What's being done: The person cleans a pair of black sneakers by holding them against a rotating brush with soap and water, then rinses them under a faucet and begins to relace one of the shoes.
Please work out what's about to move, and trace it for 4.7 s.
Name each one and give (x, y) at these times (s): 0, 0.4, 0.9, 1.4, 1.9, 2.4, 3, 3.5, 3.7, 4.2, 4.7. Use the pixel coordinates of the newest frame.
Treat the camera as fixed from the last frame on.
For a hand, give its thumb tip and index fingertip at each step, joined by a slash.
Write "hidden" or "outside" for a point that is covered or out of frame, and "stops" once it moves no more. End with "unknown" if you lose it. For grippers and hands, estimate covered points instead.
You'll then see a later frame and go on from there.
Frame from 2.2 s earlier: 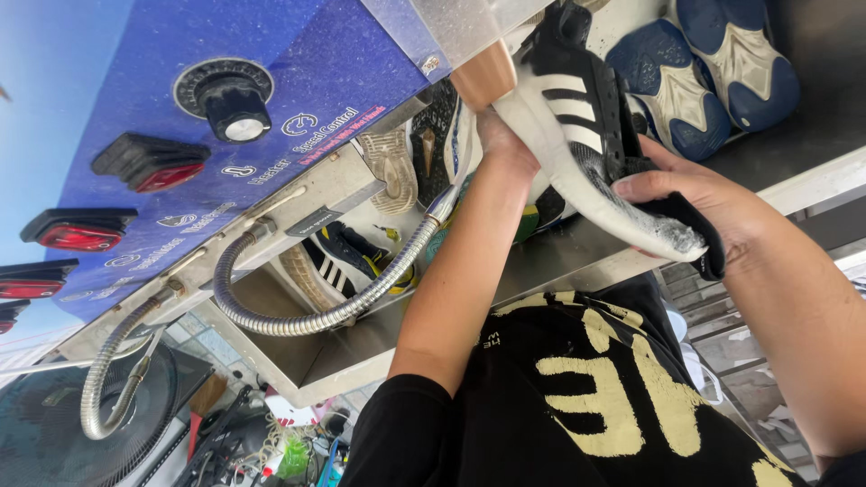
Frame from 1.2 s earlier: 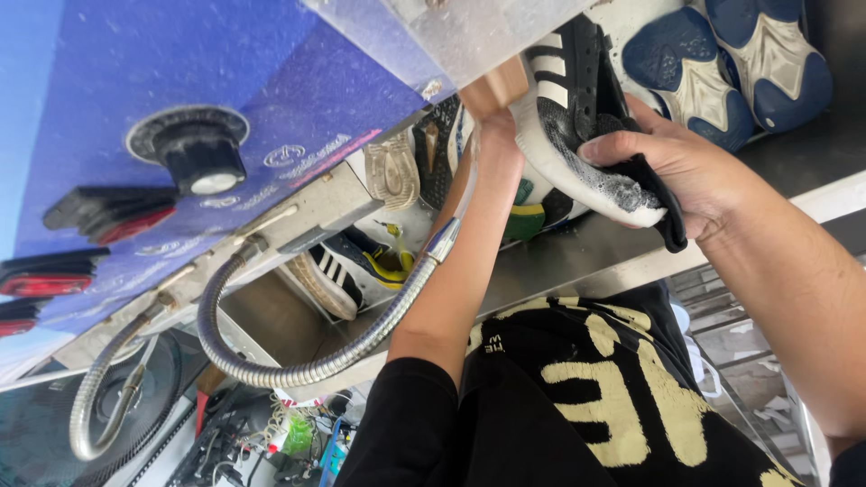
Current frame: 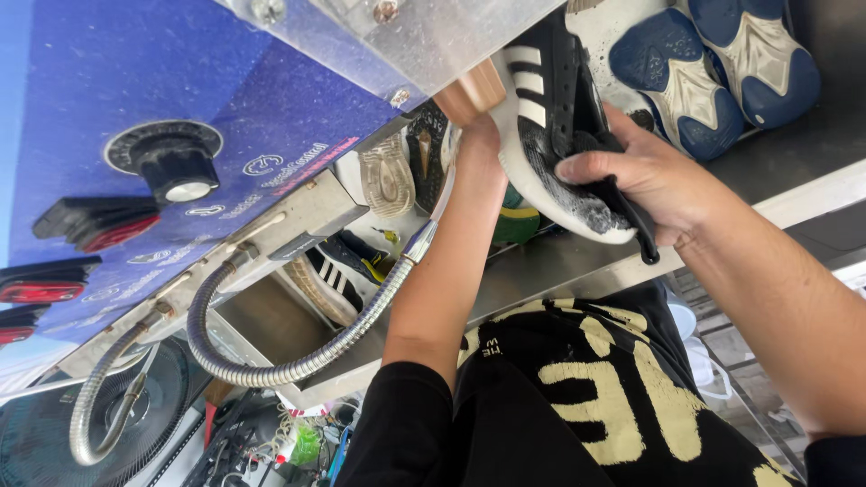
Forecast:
black sneaker with white stripes and white sole: (552, 122) (560, 136) (560, 137) (547, 114) (595, 224) (593, 312) (591, 345) (523, 256) (494, 208) (497, 161) (504, 172)
left hand: (483, 102)/(503, 96) (479, 65)/(514, 46) (471, 74)/(497, 50) (491, 89)/(496, 74) (449, 163)/(492, 143) (459, 301)/(437, 253) (485, 396)/(395, 314) (507, 330)/(484, 314) (487, 262)/(489, 264) (485, 196)/(482, 179) (493, 226)/(496, 199)
right hand: (568, 172)/(558, 109) (576, 200)/(562, 138) (578, 202)/(566, 137) (567, 169)/(551, 114) (667, 287)/(617, 213) (743, 317)/(630, 282) (670, 407)/(655, 279) (551, 176)/(501, 188) (517, 121)/(483, 132) (493, 76)/(463, 89) (504, 96)/(474, 105)

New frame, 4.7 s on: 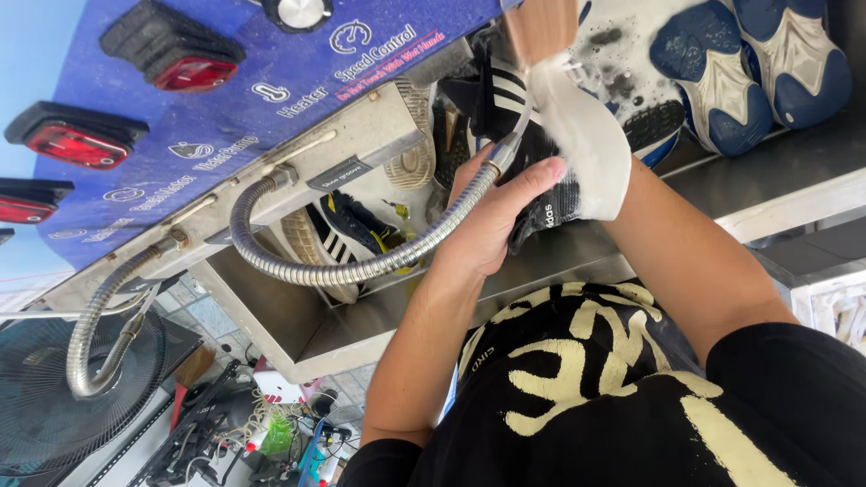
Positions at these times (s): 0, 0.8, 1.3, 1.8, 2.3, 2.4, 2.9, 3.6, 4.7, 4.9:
black sneaker with white stripes and white sole: (552, 135) (546, 188) (611, 182) (633, 176) (637, 151) (639, 149) (637, 130) (600, 92) (641, 156) (582, 161)
left hand: (554, 173)/(554, 150) (521, 271)/(522, 223) (609, 221)/(591, 170) (573, 159)/(584, 128) (518, 84)/(552, 93) (518, 79)/(555, 79) (503, 72)/(531, 61) (484, 42)/(503, 29) (454, 203)/(495, 222) (585, 268)/(548, 258)
right hand: (551, 65)/(517, 74) (578, 105)/(580, 55) (592, 229)/(658, 175) (678, 275)/(681, 172) (670, 215)/(734, 157) (667, 212)/(734, 158) (662, 183)/(744, 126) (644, 129)/(714, 57) (774, 164)/(763, 75) (671, 78)/(606, 46)

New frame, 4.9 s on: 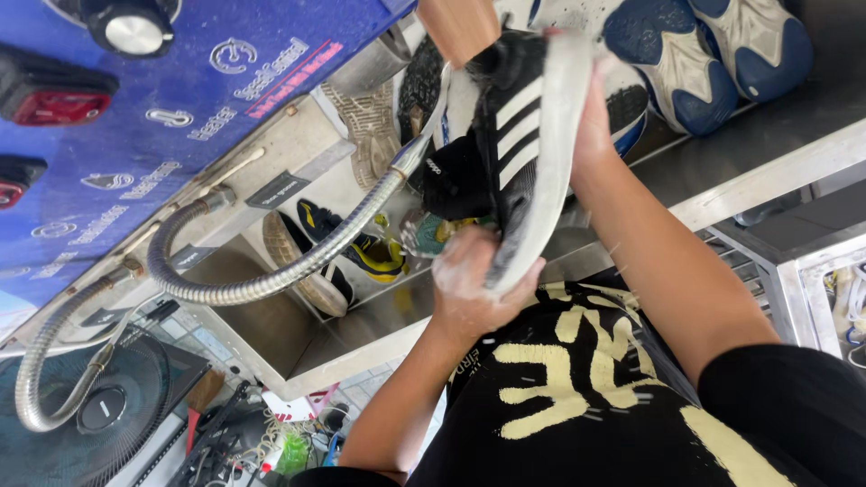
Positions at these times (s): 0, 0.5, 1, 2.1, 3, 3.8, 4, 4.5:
black sneaker with white stripes and white sole: (530, 152) (508, 136) (512, 137) (591, 306) (642, 352) (571, 434) (577, 439) (551, 380)
left hand: (539, 260)/(502, 252) (552, 228)/(532, 217) (556, 217)/(538, 201) (479, 368)/(485, 374) (513, 390)/(493, 422) (460, 471)/outside (461, 463)/outside (411, 395)/(394, 416)
right hand: (610, 61)/(549, 35) (521, 39)/(498, 38) (514, 37)/(499, 37) (692, 316)/(725, 242) (811, 345)/(789, 236) outside/(849, 405) (720, 486)/(816, 354) (663, 472)/(792, 363)

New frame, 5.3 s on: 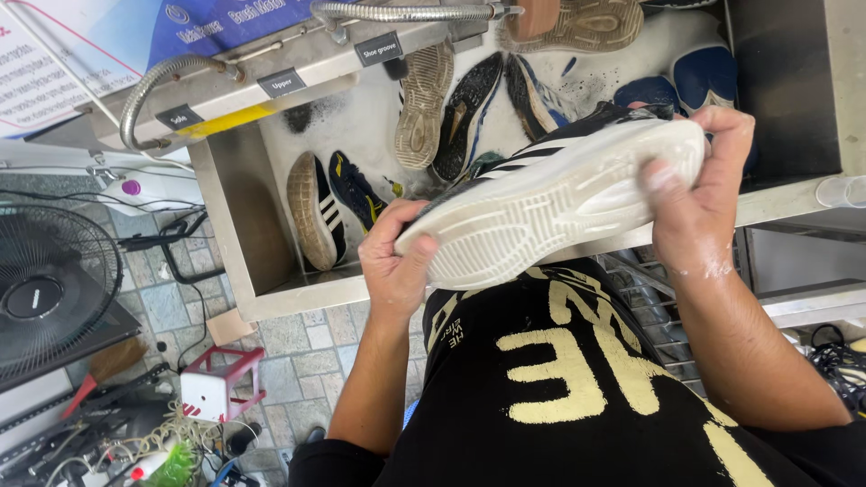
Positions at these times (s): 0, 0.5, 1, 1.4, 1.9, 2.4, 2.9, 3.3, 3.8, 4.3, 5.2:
black sneaker with white stripes and white sole: (552, 196) (560, 204) (498, 212) (410, 217) (362, 208) (374, 163) (390, 168) (386, 167) (382, 172) (401, 173) (360, 169)
left hand: (437, 240)/(432, 212) (501, 262)/(420, 165) (466, 251)/(451, 194) (380, 240)/(358, 174) (320, 196)/(323, 161) (342, 142)/(376, 141) (347, 143)/(377, 142) (349, 138)/(375, 137) (356, 142)/(378, 142) (356, 149)/(374, 146) (329, 146)/(361, 143)
right hand: (648, 167)/(688, 132) (650, 249)/(677, 142) (625, 207)/(632, 129) (468, 210)/(459, 197) (395, 228)/(395, 233) (358, 169)/(352, 152) (390, 98)/(378, 101) (372, 92)/(365, 96) (378, 139)/(365, 118) (398, 107)/(387, 108) (380, 171)/(358, 143)

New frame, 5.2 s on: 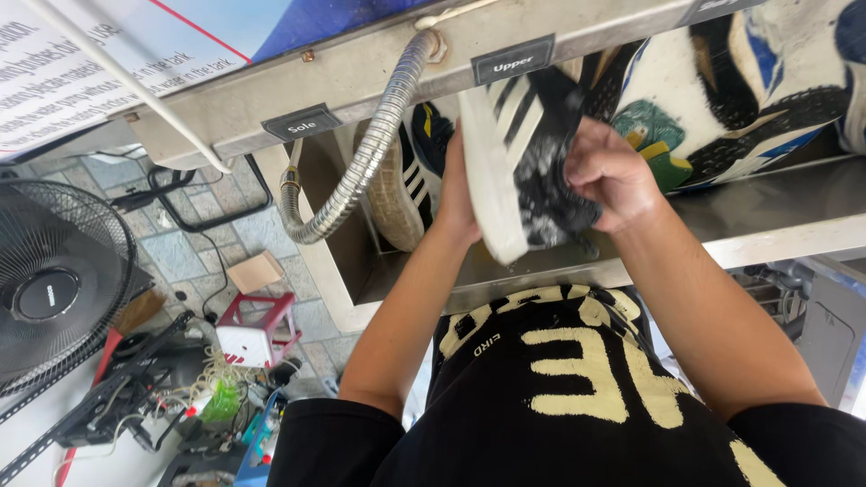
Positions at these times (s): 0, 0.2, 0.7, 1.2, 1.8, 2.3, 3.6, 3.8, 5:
black sneaker with white stripes and white sole: (525, 160) (517, 181) (518, 191) (511, 188) (555, 169) (537, 158) (503, 143) (502, 137) (520, 132)
left hand: (465, 118)/(503, 108) (456, 163)/(496, 148) (525, 227)/(467, 167) (487, 195)/(516, 178) (504, 182)/(525, 151) (516, 196)/(508, 166) (475, 132)/(490, 127) (459, 99)/(469, 96) (398, 82)/(432, 56)
right hand: (579, 175)/(542, 129) (595, 164)/(567, 182) (569, 164)/(541, 166) (588, 230)/(575, 216) (585, 216)/(540, 200) (558, 209)/(577, 137) (518, 166)/(528, 97) (521, 139)/(519, 73) (551, 85)/(524, 80)

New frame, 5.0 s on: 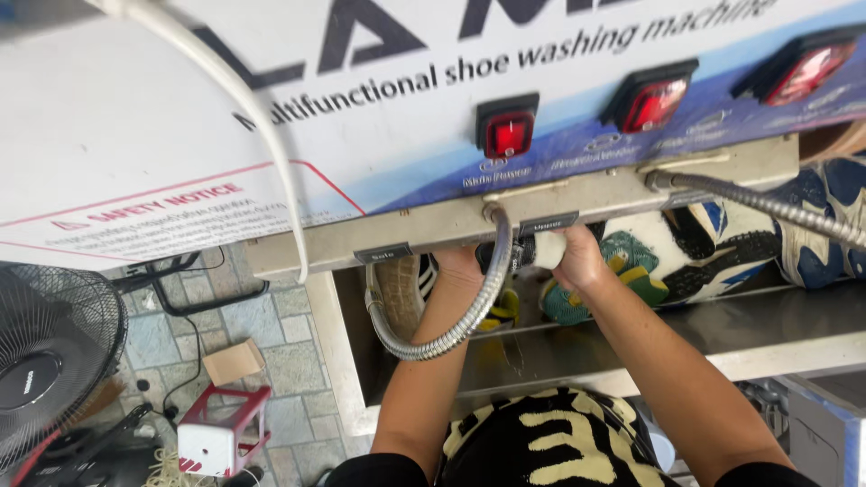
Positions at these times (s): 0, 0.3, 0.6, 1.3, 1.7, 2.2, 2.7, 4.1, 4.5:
black sneaker with white stripes and white sole: (528, 250) (525, 252) (524, 269) (518, 252) (531, 275) (518, 253) (546, 286) outside outside
left hand: (428, 204)/(456, 186) (430, 201)/(470, 185) (415, 230)/(470, 208) (432, 193)/(473, 178) (413, 236)/(476, 214) (419, 202)/(453, 183) (441, 272)/(507, 252) outside outside
right hand: (554, 218)/(531, 210) (555, 226)/(533, 211) (554, 267)/(536, 220) (544, 224)/(524, 207) (560, 278)/(532, 232) (543, 222)/(523, 208) (593, 328)/(565, 246) outside outside

